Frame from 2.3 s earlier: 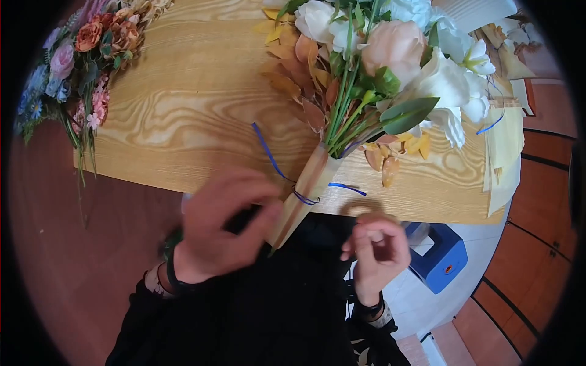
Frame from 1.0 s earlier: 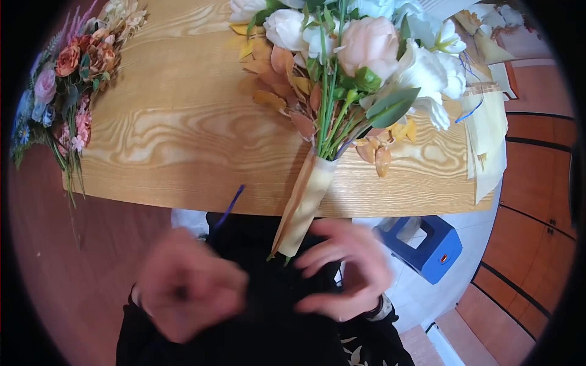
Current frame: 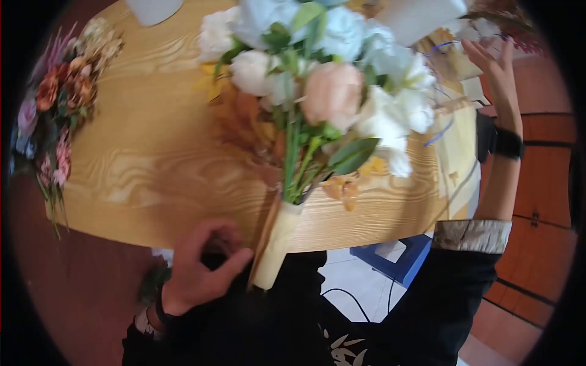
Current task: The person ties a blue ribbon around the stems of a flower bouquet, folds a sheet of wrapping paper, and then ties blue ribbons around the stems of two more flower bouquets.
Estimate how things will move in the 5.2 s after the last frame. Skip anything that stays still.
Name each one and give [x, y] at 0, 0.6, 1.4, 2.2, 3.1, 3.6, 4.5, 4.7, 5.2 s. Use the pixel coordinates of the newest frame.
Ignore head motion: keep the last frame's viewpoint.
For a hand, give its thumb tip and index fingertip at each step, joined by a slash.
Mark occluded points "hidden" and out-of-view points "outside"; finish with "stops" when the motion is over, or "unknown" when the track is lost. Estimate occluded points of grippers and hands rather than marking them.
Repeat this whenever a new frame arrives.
bouquet of white, pale blue and peach flowers: [313, 110] [324, 117] [303, 119] [308, 137] [311, 120] [281, 106] [269, 99] stops
cream wrapping paper sheet: [275, 243] [281, 255] [273, 274] [256, 279] [264, 313] [315, 312] [264, 289] [263, 283] [262, 263]
thin blue ribbon: hidden [292, 202] [268, 203] [269, 225] [269, 216] [203, 214] [190, 200] stops
left hand: [247, 253]/[236, 230] [269, 237]/[271, 228] [267, 247]/[284, 233] [257, 306]/[241, 239] [256, 263]/[282, 244] [214, 236]/[216, 204] [225, 295]/[215, 268] [214, 279]/[215, 247] [202, 258]/[206, 230]
right hand: [476, 45]/[476, 40] [349, 226]/[350, 206] [297, 266]/[306, 260] [272, 265]/[285, 226] [314, 336]/[304, 333] [355, 319]/[354, 314] [327, 277]/[327, 266] [344, 275]/[345, 256] [345, 269]/[341, 256]

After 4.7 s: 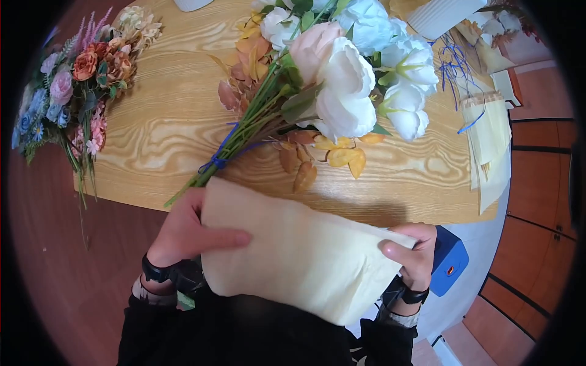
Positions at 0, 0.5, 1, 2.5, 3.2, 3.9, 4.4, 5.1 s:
cream wrapping paper sheet: [295, 254] [296, 234] [293, 231] [313, 219] [326, 246] [328, 257] [400, 192] [509, 147]
left hand: [245, 243]/[251, 212] [236, 219]/[243, 193] [217, 215]/[223, 192] [219, 207]/[215, 189] [204, 224]/[209, 216] [234, 234]/[239, 212] [335, 229]/[337, 215] [286, 199]/[293, 189]
right hand: [377, 254]/[379, 234] [379, 248]/[375, 235] [397, 240]/[394, 235] [386, 250]/[381, 245] [399, 251]/[400, 242] [421, 250]/[424, 254] [425, 227]/[429, 195] [530, 147]/[524, 143]

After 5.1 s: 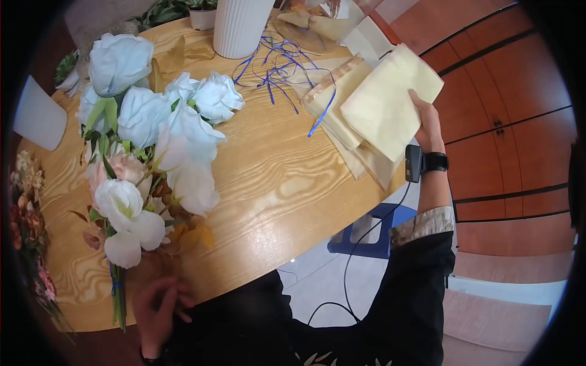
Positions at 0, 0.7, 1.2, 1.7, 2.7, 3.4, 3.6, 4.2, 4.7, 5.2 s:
bouquet of white, pale blue and peach flowers: [137, 174] [137, 174] [137, 174] [137, 174] [137, 174] [141, 173] [117, 171] [143, 201] [137, 199] [138, 199]
cream wrapping paper sheet: [392, 101] [353, 107] [361, 104] stops
thin blue ribbon: [333, 93] [333, 93] [317, 85] [300, 35] [291, 62] hidden hidden hidden hidden hidden
thin blue ribbon: [117, 286] [117, 286] [117, 286] [117, 286] [117, 286] [146, 291] [158, 307] [191, 309] [181, 305] [182, 305]
left hand: [173, 290]/[174, 279] [167, 293]/[169, 285] [166, 297]/[168, 288] [166, 299]/[169, 291] [167, 301]/[171, 294] [154, 303]/[139, 282] [171, 312]/[149, 292] [176, 304]/[171, 292] [159, 291]/[161, 288] [165, 288]/[161, 286]
right hand: [412, 90]/[404, 89] [367, 72]/[370, 77] [320, 74]/[333, 82] [314, 21]/[313, 28] [315, 101]/[329, 83] [168, 301]/[155, 279] [159, 309]/[140, 280] [204, 329]/[173, 281] [201, 325]/[183, 285] [202, 319]/[191, 294]

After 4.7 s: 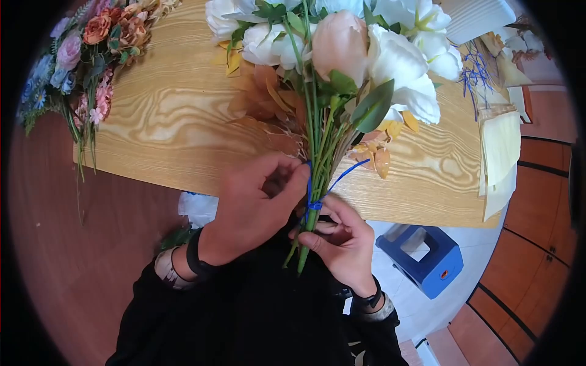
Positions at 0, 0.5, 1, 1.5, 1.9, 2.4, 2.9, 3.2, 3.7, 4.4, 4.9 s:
bouquet of white, pale blue and peach flowers: [331, 73] [332, 74] [330, 74] [331, 74] [327, 72] [328, 71] [330, 61] [326, 55] [338, 73] stops
thin blue ribbon: [314, 205] [313, 205] [312, 204] [313, 207] [310, 203] [312, 204] [322, 190] [320, 191] [322, 201] [322, 233] [331, 231]
left hand: [302, 174]/[302, 173] [311, 175]/[302, 171] [301, 178]/[303, 180] [286, 209]/[285, 198] [289, 207]/[294, 182] [298, 203]/[302, 197] [308, 195]/[312, 185] [301, 201]/[296, 193] [252, 178]/[242, 164] [321, 237]/[309, 225] [305, 240]/[293, 219]
right hand: [302, 239]/[319, 186] [302, 233]/[317, 199] [302, 232]/[317, 200] [302, 232]/[317, 205] [303, 229]/[310, 209] [306, 221]/[325, 198] [325, 191]/[326, 188] [337, 183]/[329, 178] [343, 202]/[362, 169] [320, 226]/[340, 198] [360, 232]/[364, 226]

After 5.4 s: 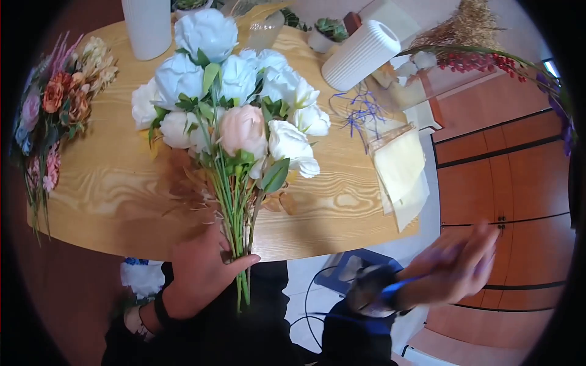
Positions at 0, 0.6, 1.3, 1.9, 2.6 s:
bouquet of white, pale blue and peach flowers: [233, 146] [188, 134] [93, 114] hidden [97, 81]
thin blue ribbon: [403, 285] [381, 159] [362, 105] hidden hidden
smooth white vase: [147, 26] [147, 26] [147, 26] [147, 26] outside
left hand: [250, 258]/[228, 236] [183, 254]/[168, 239] [102, 255]/[107, 250] [37, 191]/[41, 174] [96, 189]/[97, 180]
right hand: [479, 225]/[462, 224] [468, 67]/[464, 66] [374, 96]/[387, 83] outside outside

